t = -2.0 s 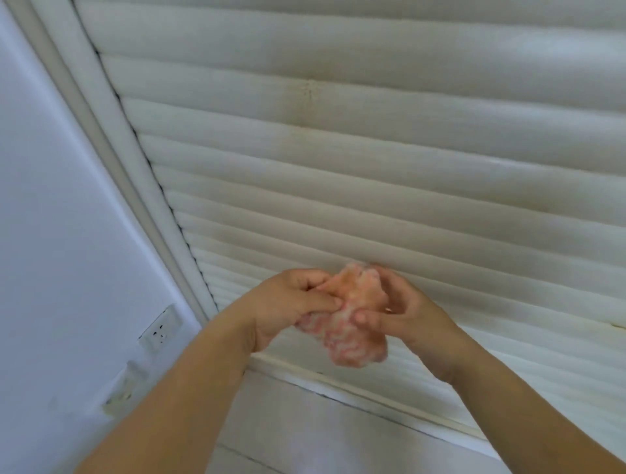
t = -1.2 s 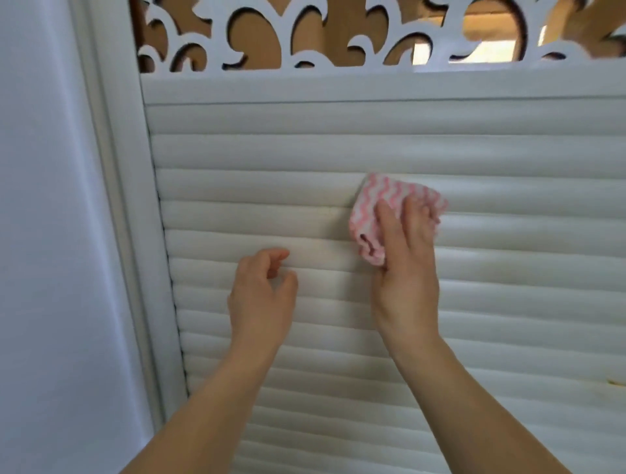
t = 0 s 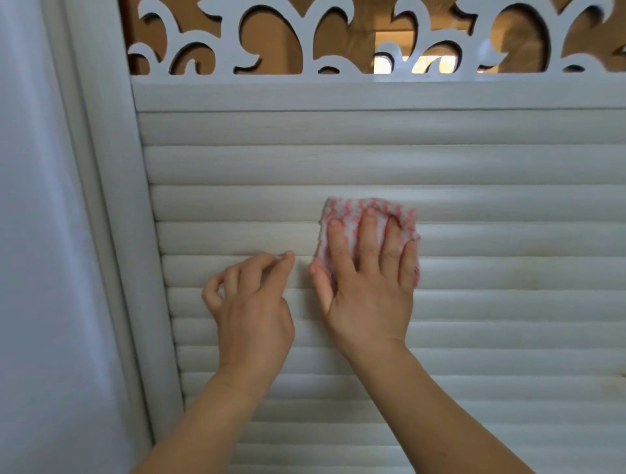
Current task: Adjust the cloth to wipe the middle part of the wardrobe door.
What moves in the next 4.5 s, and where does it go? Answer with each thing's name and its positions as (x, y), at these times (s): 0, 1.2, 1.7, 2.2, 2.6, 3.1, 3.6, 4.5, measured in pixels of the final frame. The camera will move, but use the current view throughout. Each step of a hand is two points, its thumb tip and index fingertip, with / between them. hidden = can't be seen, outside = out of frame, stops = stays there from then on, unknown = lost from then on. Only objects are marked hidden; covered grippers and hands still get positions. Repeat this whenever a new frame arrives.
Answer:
pink and white patterned cloth: (367, 237) (455, 190) (394, 181) (276, 142) (237, 186) (301, 231) (431, 243) (358, 263)
left hand: (269, 296)/(286, 254) (242, 281)/(273, 238) (240, 279)/(267, 237) (192, 286)/(197, 235) (183, 306)/(162, 245) (205, 315)/(179, 254) (226, 303)/(206, 252) (237, 316)/(234, 259)
right hand: (318, 255)/(342, 218) (408, 212)/(439, 173) (346, 202)/(370, 156) (235, 173)/(231, 124) (203, 219)/(188, 172) (272, 261)/(269, 217) (386, 254)/(421, 223) (328, 290)/(333, 251)

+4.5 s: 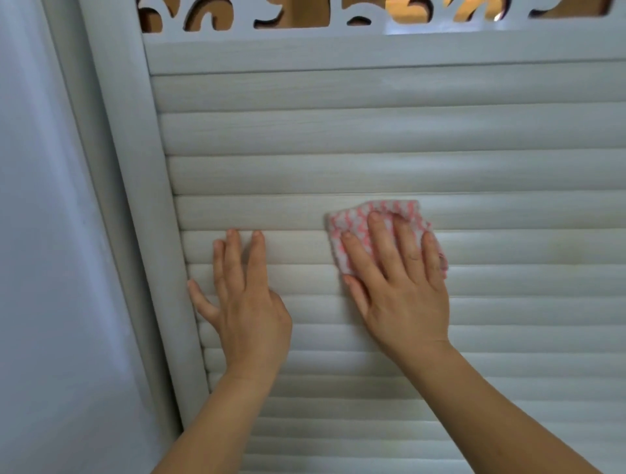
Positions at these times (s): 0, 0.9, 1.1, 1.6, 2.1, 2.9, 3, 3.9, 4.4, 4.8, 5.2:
pink and white patterned cloth: (383, 237) (388, 233) (507, 234) (464, 230) (376, 217) (599, 272) (592, 272) (552, 244) outside (582, 229) (521, 228)
left hand: (257, 293)/(254, 234) (249, 299)/(255, 235) (250, 295)/(254, 235) (288, 299)/(298, 237) (284, 298)/(299, 238) (339, 296)/(328, 237) (400, 303)/(415, 238) (455, 290)/(477, 246) (450, 290)/(477, 244) (456, 288)/(476, 244) (461, 289)/(476, 248)
right hand: (352, 266)/(356, 225) (384, 260)/(375, 227) (492, 259)/(499, 232) (461, 255)/(455, 225) (370, 242)/(350, 215) (579, 307)/(571, 271) (566, 299)/(554, 271) (537, 287)/(523, 242) outside (592, 265)/(570, 225) (517, 252)/(501, 227)

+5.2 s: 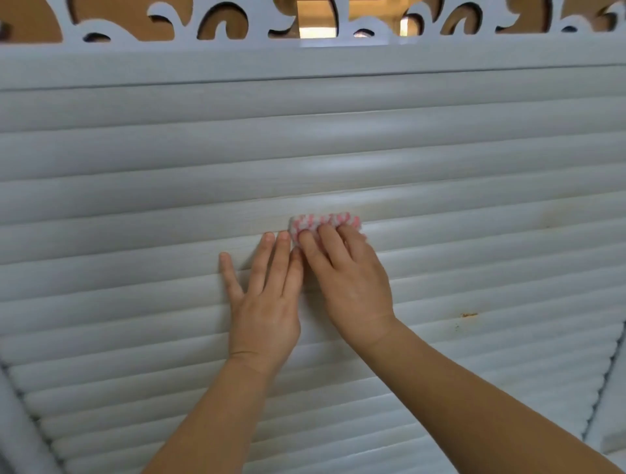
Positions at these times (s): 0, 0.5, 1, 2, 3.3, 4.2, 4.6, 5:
pink and white patterned cloth: (325, 226) (481, 213) (443, 187) (463, 182) (541, 205) (539, 171) (589, 167) (576, 168)
left hand: (278, 289)/(292, 248) (282, 299)/(289, 248) (282, 301)/(291, 249) (412, 233)/(422, 183) (492, 246)/(488, 210) (478, 244)/(477, 214) stops
right hand: (321, 248)/(311, 227) (480, 246)/(469, 211) (448, 232)/(426, 184) (467, 220)/(441, 188) (539, 237)/(523, 205) (547, 197)/(522, 174) (587, 199)/(591, 163) (565, 206)/(579, 164)

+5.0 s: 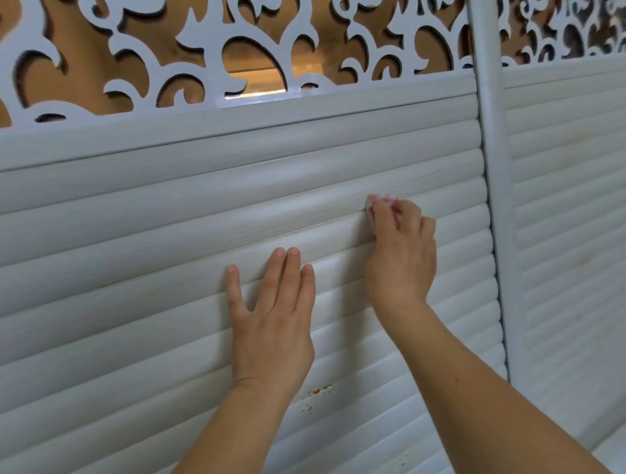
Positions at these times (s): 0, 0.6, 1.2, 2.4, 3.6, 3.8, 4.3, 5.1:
pink and white patterned cloth: (380, 206) (343, 217) (464, 184) (487, 190) (364, 242) (315, 260) (370, 249) (319, 291)
left hand: (284, 313)/(295, 271) (289, 307)/(297, 270) (286, 304)/(295, 267) (289, 303)/(297, 266) (277, 314)/(299, 277) (272, 315)/(293, 287) (239, 366)/(261, 323) (232, 393)/(253, 371)
right hand: (384, 245)/(382, 202) (347, 253)/(337, 215) (474, 214)/(462, 174) (487, 227)/(484, 189) (370, 275)/(364, 243) (302, 291)/(302, 260) (376, 278)/(364, 244) (326, 312)/(311, 291)

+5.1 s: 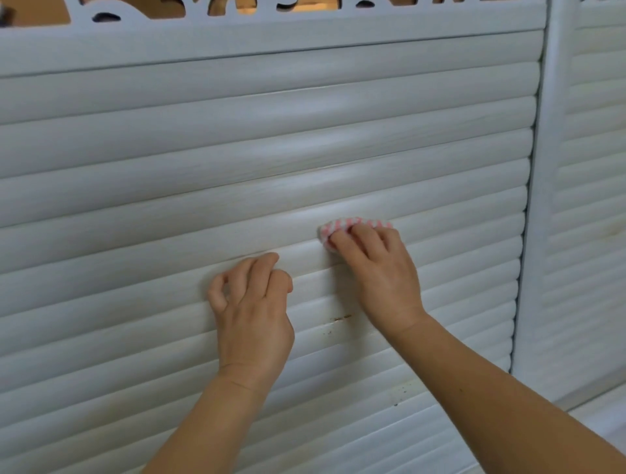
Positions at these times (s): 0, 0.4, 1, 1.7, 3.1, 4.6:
pink and white patterned cloth: (349, 229) (341, 232) (453, 207) (421, 214) (347, 259) (366, 257)
left hand: (267, 307)/(285, 292) (281, 306)/(298, 295) (304, 288)/(308, 261) (303, 284)/(301, 272) (298, 290)/(297, 289) (220, 322)/(206, 318)
right hand: (355, 249)/(341, 228) (352, 256)/(335, 229) (466, 239)/(456, 198) (430, 249)/(422, 213) (358, 282)/(332, 280) (377, 273)/(371, 253)

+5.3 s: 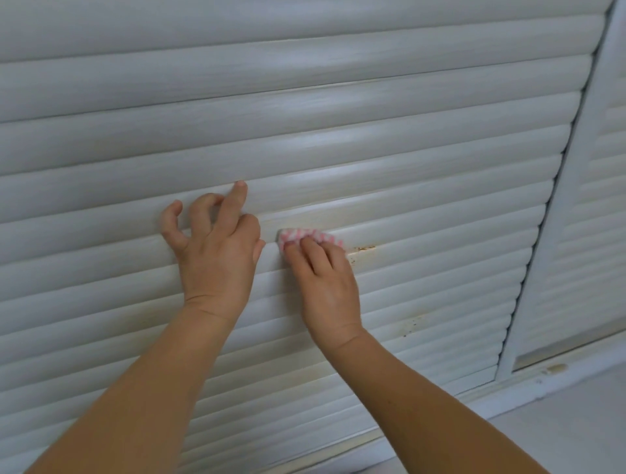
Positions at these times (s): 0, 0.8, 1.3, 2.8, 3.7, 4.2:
pink and white patterned cloth: (306, 239) (387, 246) (326, 262) (250, 329) (163, 401) (193, 334)
left hand: (252, 244)/(242, 242) (252, 241)/(245, 245) (252, 243)/(244, 245) (193, 302)/(210, 295) (130, 405)/(118, 401) (186, 353)/(175, 352)
right hand: (305, 261)/(294, 240) (385, 258)/(374, 258) (334, 275)/(319, 275) (259, 320)/(236, 309) (185, 387)/(168, 370) (219, 308)/(215, 291)

